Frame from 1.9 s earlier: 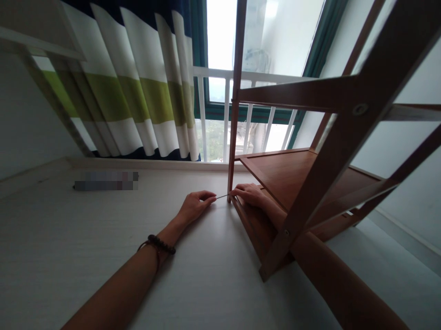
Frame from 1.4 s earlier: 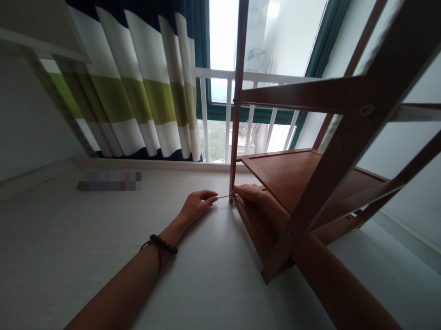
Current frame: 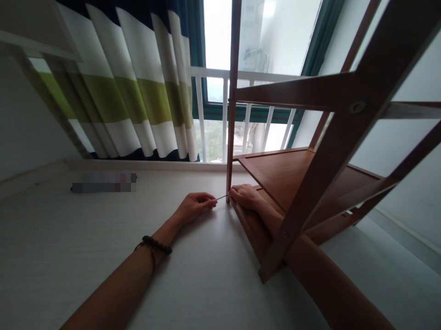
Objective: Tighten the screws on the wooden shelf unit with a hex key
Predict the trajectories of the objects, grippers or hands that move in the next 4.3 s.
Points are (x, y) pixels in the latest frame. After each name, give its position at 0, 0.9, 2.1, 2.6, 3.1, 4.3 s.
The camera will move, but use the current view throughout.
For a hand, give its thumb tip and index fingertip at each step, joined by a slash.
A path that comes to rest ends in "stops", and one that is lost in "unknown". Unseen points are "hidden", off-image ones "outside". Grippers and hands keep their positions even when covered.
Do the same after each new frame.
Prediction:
left hand: (217, 201)/(216, 203) (218, 197)/(216, 200) (218, 198)/(219, 199) (216, 196)/(217, 193) (217, 202)/(218, 197) (216, 197)/(213, 200)

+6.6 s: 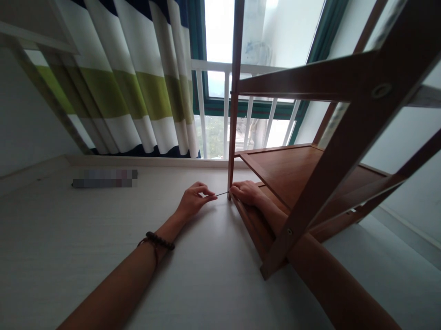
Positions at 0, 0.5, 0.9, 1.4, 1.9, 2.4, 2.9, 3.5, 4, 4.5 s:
left hand: (217, 196)/(214, 196) (217, 196)/(219, 200) (218, 196)/(216, 196) (216, 194)/(215, 192) (220, 206)/(218, 206) (217, 202)/(220, 202) (218, 198)/(216, 198) (217, 196)/(214, 194) (217, 197)/(219, 195) (217, 199)/(219, 192)

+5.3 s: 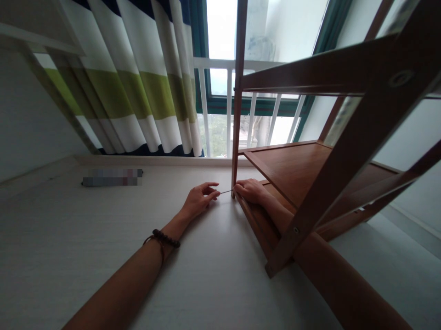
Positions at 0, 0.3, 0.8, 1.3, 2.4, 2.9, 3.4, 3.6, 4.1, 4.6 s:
left hand: (221, 192)/(220, 187) (221, 190)/(217, 194) (220, 190)/(218, 193) stops

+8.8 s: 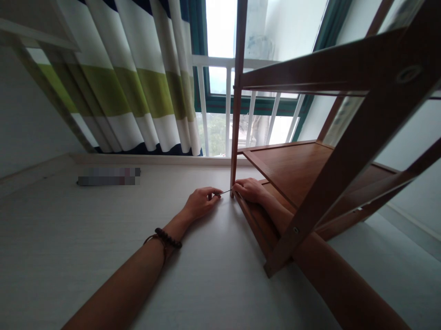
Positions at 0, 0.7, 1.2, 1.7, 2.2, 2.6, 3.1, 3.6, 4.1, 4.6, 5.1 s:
left hand: (219, 196)/(223, 193) (220, 191)/(216, 197) (218, 188)/(219, 203) (220, 194)/(221, 197) (219, 191)/(219, 188) (219, 191)/(222, 190) (220, 195)/(222, 190) (219, 191)/(219, 192) (222, 199)/(223, 199) (220, 195)/(217, 190) (220, 193)/(218, 186)

